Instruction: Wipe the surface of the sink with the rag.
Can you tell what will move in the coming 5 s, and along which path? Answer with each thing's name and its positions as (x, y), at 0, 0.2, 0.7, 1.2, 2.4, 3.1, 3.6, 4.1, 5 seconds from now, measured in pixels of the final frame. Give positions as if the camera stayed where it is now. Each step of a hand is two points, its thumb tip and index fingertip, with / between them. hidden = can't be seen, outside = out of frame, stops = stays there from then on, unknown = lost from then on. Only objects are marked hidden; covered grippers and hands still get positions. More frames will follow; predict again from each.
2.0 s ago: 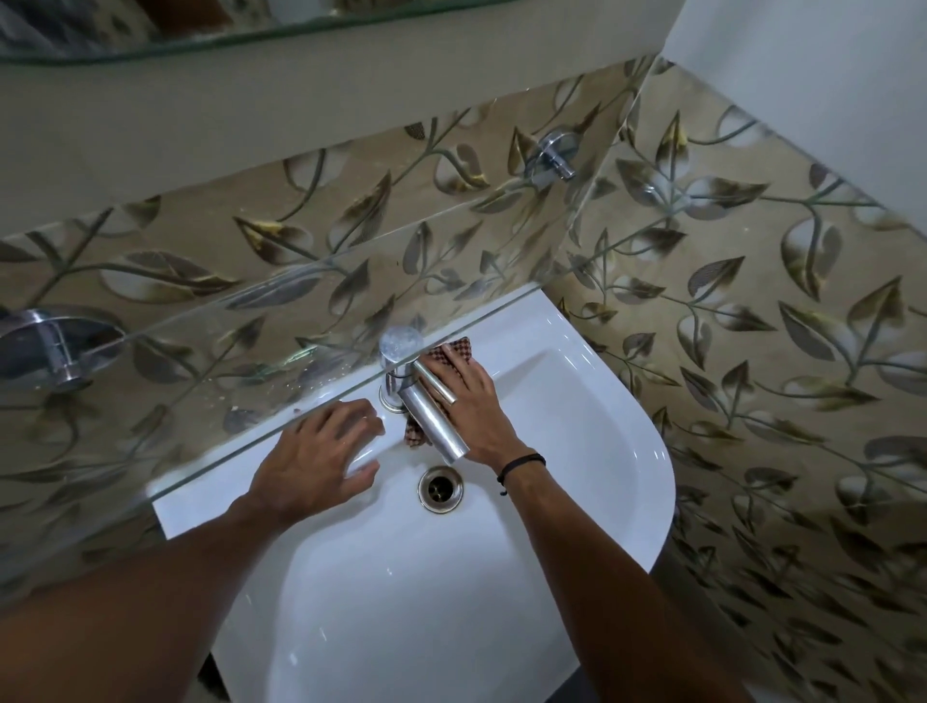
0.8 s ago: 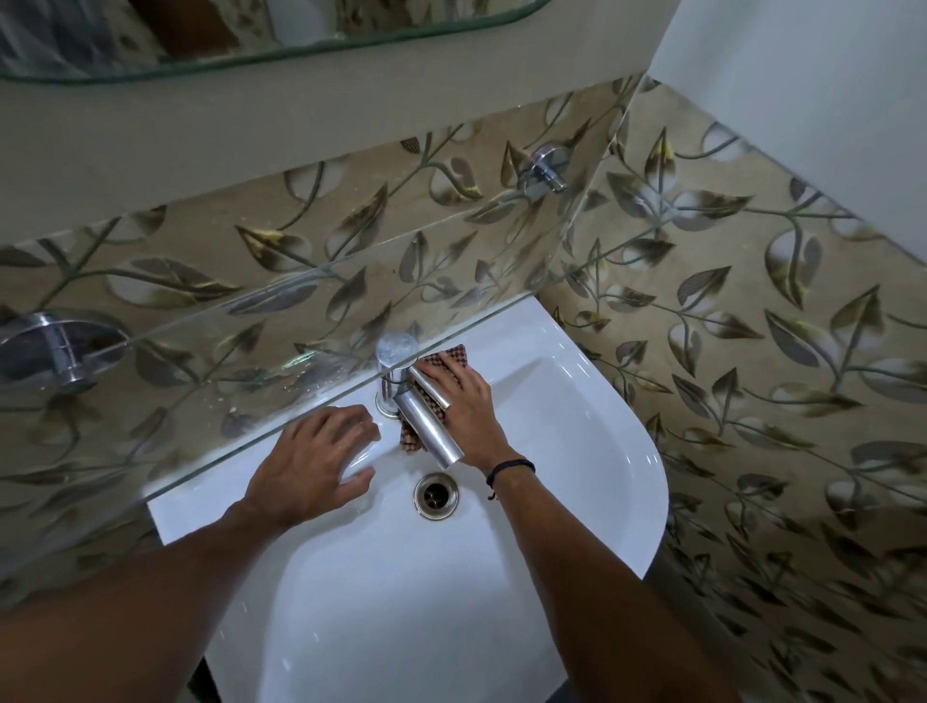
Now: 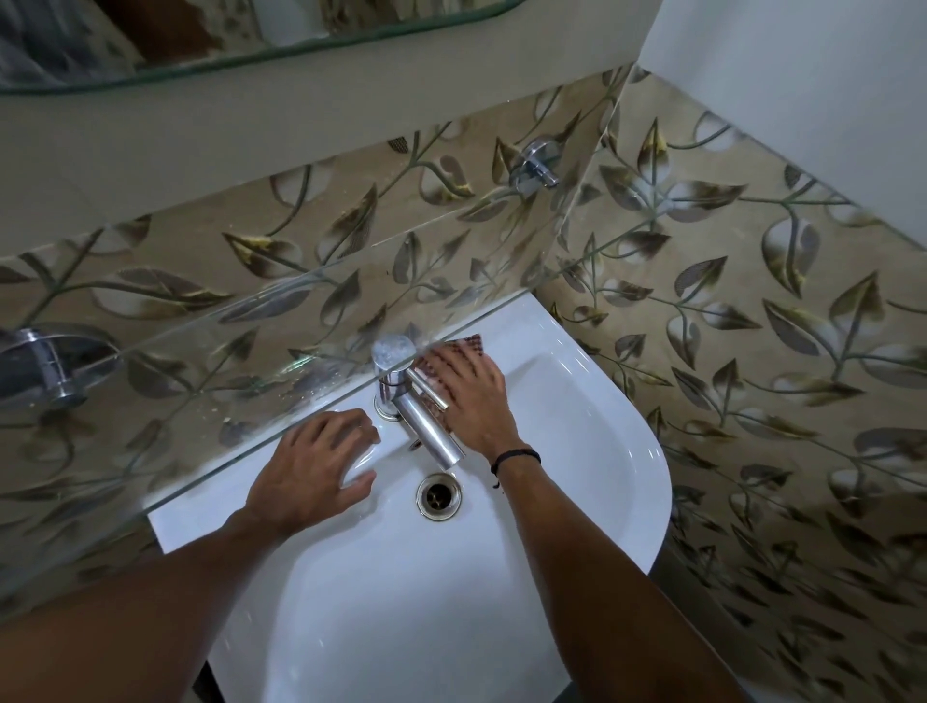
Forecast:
red checkered rag: (452, 365) (471, 363) (460, 364) (516, 329) (481, 369) (417, 439) (415, 407) (464, 446) (438, 469)
left hand: (368, 475)/(368, 442) (368, 475)/(368, 442) (366, 477)/(365, 442) (368, 472)/(367, 440) (368, 472)/(370, 442) (366, 480)/(366, 444) (337, 502)/(329, 465) (321, 519)/(317, 469) (317, 519)/(314, 471)
right hand: (443, 380)/(431, 350) (458, 354)/(461, 326) (442, 367)/(444, 344) (506, 323)/(524, 297) (475, 353)/(486, 327) (429, 436)/(423, 413) (411, 428)/(417, 421) (434, 441)/(426, 412) (401, 434)/(418, 435)

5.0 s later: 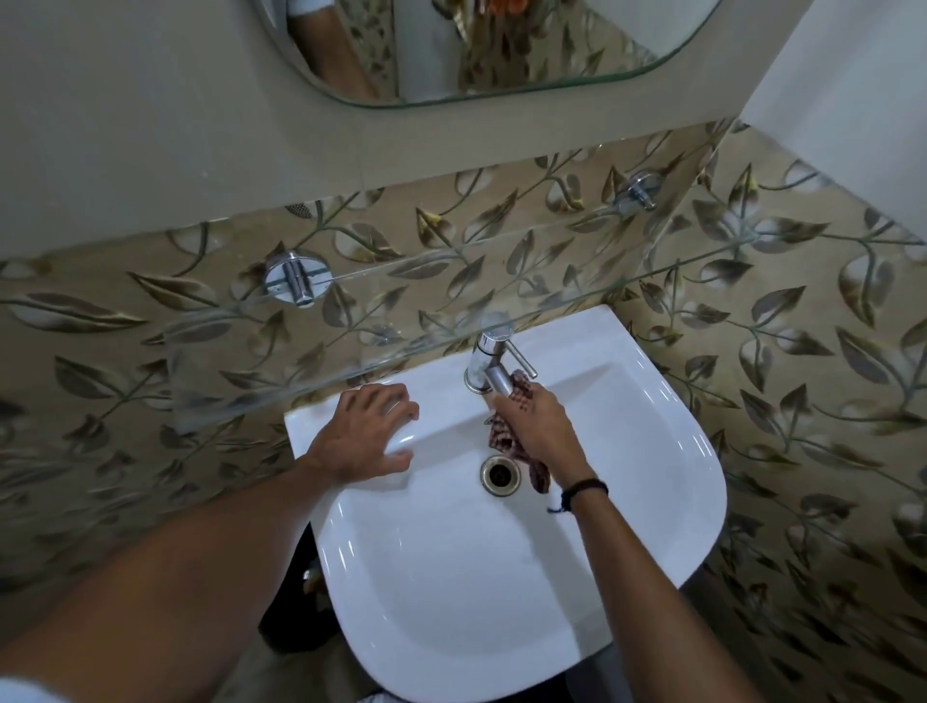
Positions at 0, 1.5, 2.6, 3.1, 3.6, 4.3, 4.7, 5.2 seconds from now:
red checkered rag: (516, 432) (508, 418) (519, 381) (510, 364) (502, 373) (528, 358) (473, 332) (536, 412)
right hand: (491, 395)/(502, 402) (500, 368)/(493, 398) (481, 424)/(477, 410) (473, 389)/(462, 370) (504, 422)/(480, 401) (529, 321)/(517, 289) (481, 342)/(485, 297) (552, 419)/(547, 382)

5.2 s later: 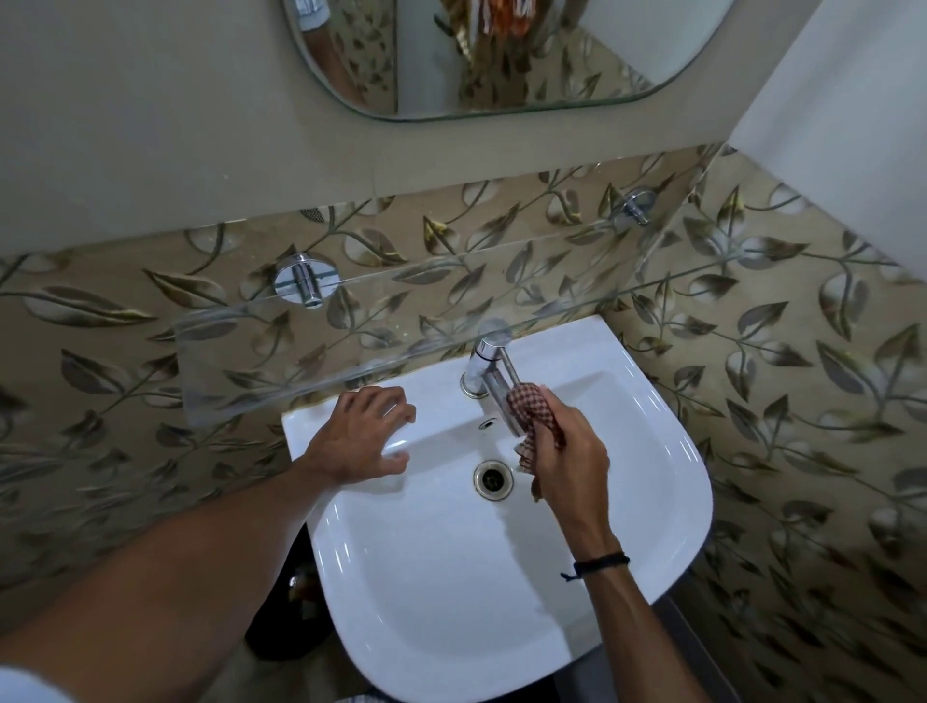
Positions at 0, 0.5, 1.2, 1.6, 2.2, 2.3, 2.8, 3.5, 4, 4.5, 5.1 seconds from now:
red checkered rag: (532, 416) (553, 492) (538, 470) (542, 466) (571, 449) (551, 461) (496, 469) (443, 499) (480, 516) (437, 556) (424, 564)
left hand: (401, 462)/(404, 425) (402, 463)/(404, 426) (403, 460)/(405, 421) (402, 459)/(404, 421) (402, 459)/(403, 420) (402, 459)/(403, 421) (404, 458)/(403, 420) (404, 461)/(404, 419) (403, 459)/(403, 420) (418, 453)/(403, 420) (411, 437)/(402, 419)
right hand: (547, 423)/(543, 387) (567, 495)/(556, 481) (534, 510)/(557, 469) (544, 488)/(545, 473) (555, 475)/(551, 472) (547, 494)/(547, 484) (476, 507)/(475, 480) (419, 549)/(421, 500) (455, 567)/(457, 516) (419, 567)/(419, 526) (406, 571)/(404, 531)

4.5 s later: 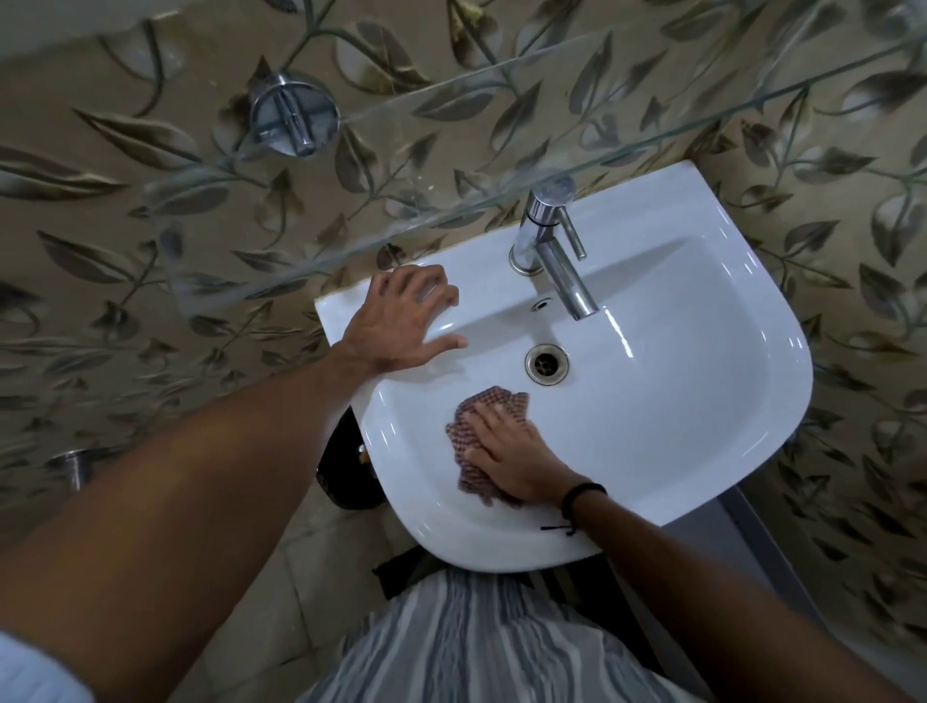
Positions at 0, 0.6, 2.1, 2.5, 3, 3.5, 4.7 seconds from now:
red checkered rag: (488, 439) (474, 446) (500, 446) (439, 424) (493, 443) (611, 422) (639, 323)
left hand: (463, 339)/(446, 302) (455, 321)/(444, 302) stops
right hand: (469, 449)/(469, 410) (457, 453)/(453, 415) (482, 463)/(480, 420) (423, 457)/(414, 425) (457, 474)/(462, 438) (579, 442)/(586, 407) (669, 313)/(659, 306)

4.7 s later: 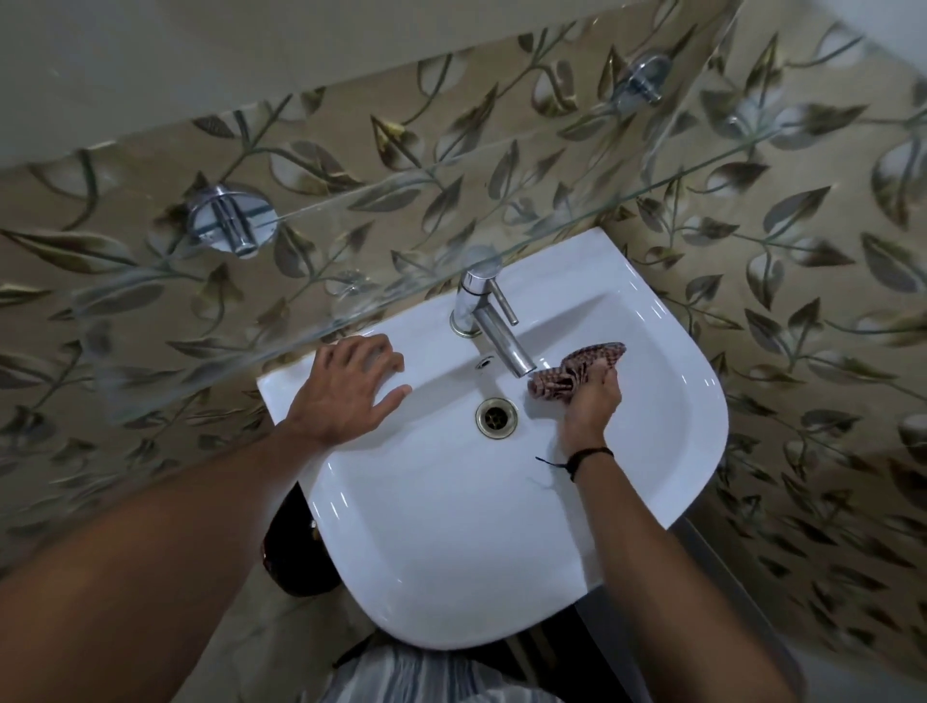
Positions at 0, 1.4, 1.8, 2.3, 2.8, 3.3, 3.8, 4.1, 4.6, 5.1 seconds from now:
red checkered rag: (574, 373) (475, 394) (492, 386) (578, 344) (419, 433) (387, 462) (391, 455) (413, 449) (411, 452) (444, 483)
left hand: (402, 387)/(390, 370) (401, 388)/(389, 369) (401, 388)/(389, 370) (399, 385)/(389, 369) (387, 375)/(390, 369) (386, 373)/(389, 365) stops
right hand: (598, 362)/(589, 355) (474, 360)/(493, 358) (481, 353)/(490, 352) (531, 341)/(560, 340) (384, 412)/(414, 397) (377, 481)/(377, 475) (366, 468)/(367, 440) (380, 469)/(386, 440) (374, 480)/(380, 447) (400, 507)/(413, 468)

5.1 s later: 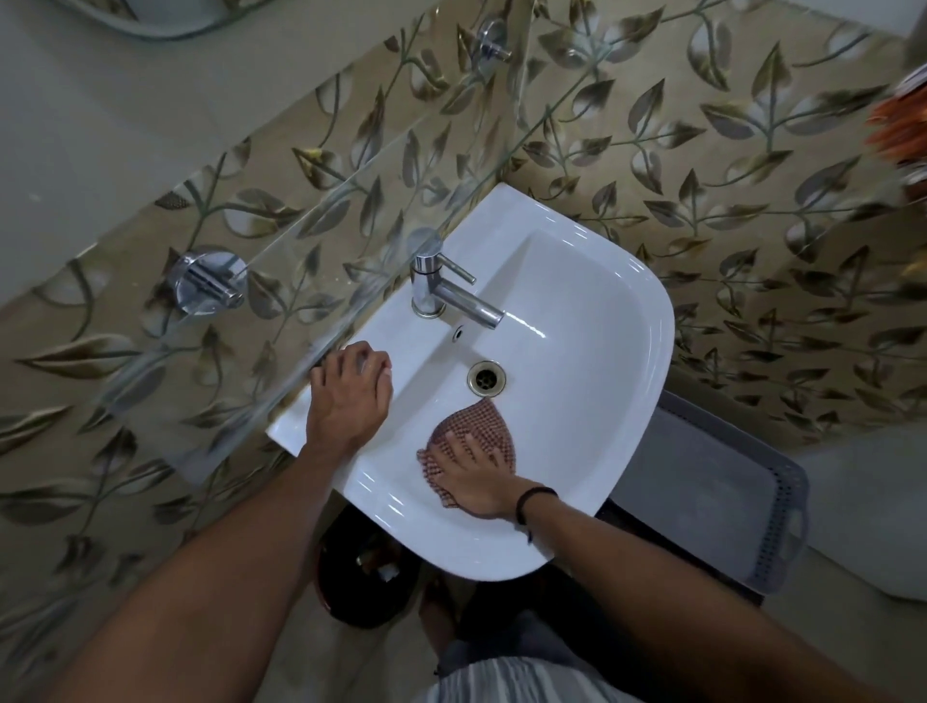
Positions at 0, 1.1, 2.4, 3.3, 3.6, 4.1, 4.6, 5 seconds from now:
red checkered rag: (469, 448) (535, 453) (527, 309) (590, 320) (507, 338) (539, 398) (542, 277) (589, 301)
right hand: (442, 483)/(436, 449) (512, 491)/(505, 463) (517, 359)/(501, 323) (582, 359)/(566, 327) (496, 401)/(480, 364) (546, 445)/(523, 426) (547, 307)/(526, 297) (580, 341)/(573, 311)

